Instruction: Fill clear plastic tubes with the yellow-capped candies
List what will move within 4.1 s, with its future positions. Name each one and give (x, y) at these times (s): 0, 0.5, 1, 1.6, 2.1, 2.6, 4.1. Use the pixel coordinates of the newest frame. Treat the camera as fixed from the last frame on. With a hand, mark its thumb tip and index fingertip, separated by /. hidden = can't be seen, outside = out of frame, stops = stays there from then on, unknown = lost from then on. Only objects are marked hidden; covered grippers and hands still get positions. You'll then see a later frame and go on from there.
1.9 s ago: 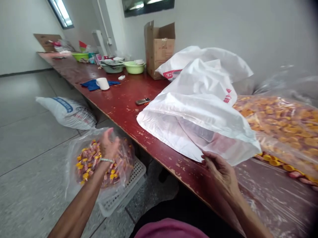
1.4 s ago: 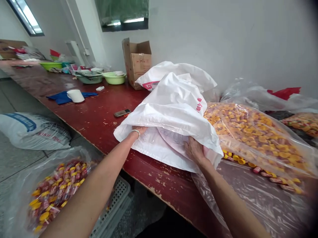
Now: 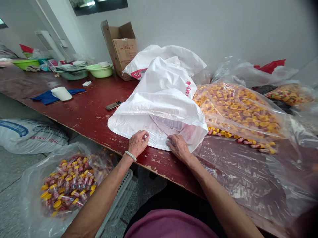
bunch of clear plastic tubes: (153, 139) (150, 138) (147, 137) (144, 136) (158, 138) (158, 139) (158, 135)
left hand: (148, 137)/(149, 137) (155, 138)/(149, 139) (149, 137)/(146, 138) (146, 137)/(144, 132) (163, 142)/(159, 129) (166, 146)/(160, 135) (166, 140)/(162, 131)
right hand: (169, 142)/(167, 139) (165, 138)/(163, 132) (159, 130)/(162, 124) (155, 135)/(154, 127) (155, 143)/(162, 129) (157, 151)/(164, 132) (167, 140)/(168, 136)

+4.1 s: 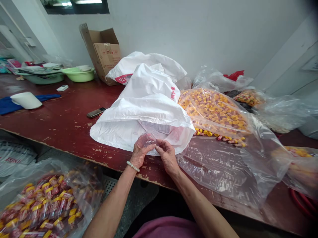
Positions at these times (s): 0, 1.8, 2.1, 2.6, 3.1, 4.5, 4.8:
bunch of clear plastic tubes: (147, 141) (153, 145) (158, 148) (162, 152) (169, 159) (167, 157) (167, 156)
yellow-capped candy: hidden hidden hidden hidden (188, 156) (173, 153) (172, 151)
left hand: (155, 145)/(151, 136) (164, 149)/(156, 140) (169, 153)/(162, 144) (173, 159)/(167, 148) (175, 167)/(173, 155) (175, 166)/(170, 154) (176, 165)/(170, 154)

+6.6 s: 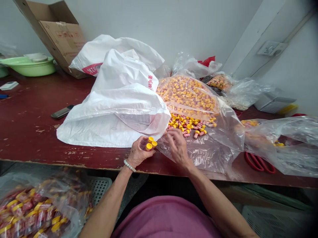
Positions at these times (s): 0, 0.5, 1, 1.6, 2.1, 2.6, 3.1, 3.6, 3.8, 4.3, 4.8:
bunch of clear plastic tubes: (147, 145) (148, 145) (147, 146) (148, 146) (147, 146) (147, 145) (149, 145) (145, 145) (144, 145) (143, 147) (139, 155)
yellow-capped candy: hidden (167, 131) (147, 139) (147, 140) (145, 140) (146, 140) (147, 140) hidden hidden hidden hidden
yellow-capped candy: hidden hidden hidden (183, 132) (238, 144) hidden hidden hidden hidden hidden hidden
yellow-capped candy: hidden hidden hidden hidden hidden hidden (192, 131) (143, 142) (143, 142) hidden hidden
left hand: (155, 151)/(149, 142) (155, 152)/(150, 142) (155, 151)/(151, 143) (155, 152)/(150, 145) (157, 150)/(151, 142) (156, 151)/(150, 143) (156, 152)/(151, 144) (152, 148)/(150, 145) (151, 148)/(149, 145) (154, 156)/(152, 148) (150, 165)/(150, 157)
right hand: (164, 139)/(162, 137) (169, 131)/(166, 129) (155, 139)/(149, 136) (186, 136)/(184, 134) (234, 135)/(234, 126) (237, 131)/(234, 126) (189, 132)/(190, 131) (145, 146)/(143, 142) (145, 151)/(143, 143) (144, 154)/(145, 132) (137, 182)/(133, 140)

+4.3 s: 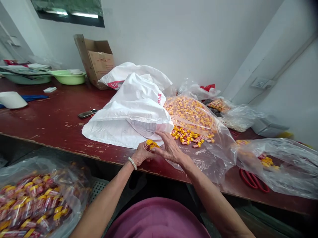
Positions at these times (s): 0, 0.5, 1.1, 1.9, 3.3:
bunch of clear plastic tubes: (151, 146) (147, 150) (148, 153) (145, 158) (78, 187)
left hand: (158, 155)/(156, 149) (155, 159)/(156, 154) (156, 163)/(156, 157) (157, 167)/(154, 161) (99, 180)/(96, 179)
right hand: (152, 150)/(154, 134) (144, 170)/(145, 138) (143, 172)/(143, 148) (148, 169)/(142, 151) (94, 189)/(75, 184)

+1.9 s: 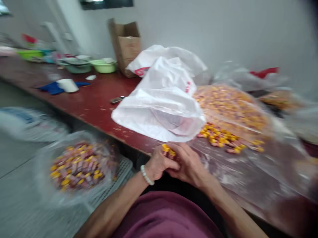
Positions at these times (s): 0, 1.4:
bunch of clear plastic tubes: (169, 153) (109, 162)
left hand: (182, 167)/(179, 159) (125, 161)/(122, 159)
right hand: (171, 166)/(167, 146) (120, 167)/(107, 159)

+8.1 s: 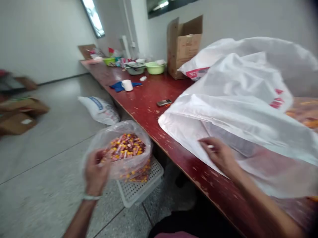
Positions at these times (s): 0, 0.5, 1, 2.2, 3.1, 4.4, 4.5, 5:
bunch of clear plastic tubes: hidden hidden hidden (192, 151) (174, 143) (178, 142) (180, 142) (201, 155)

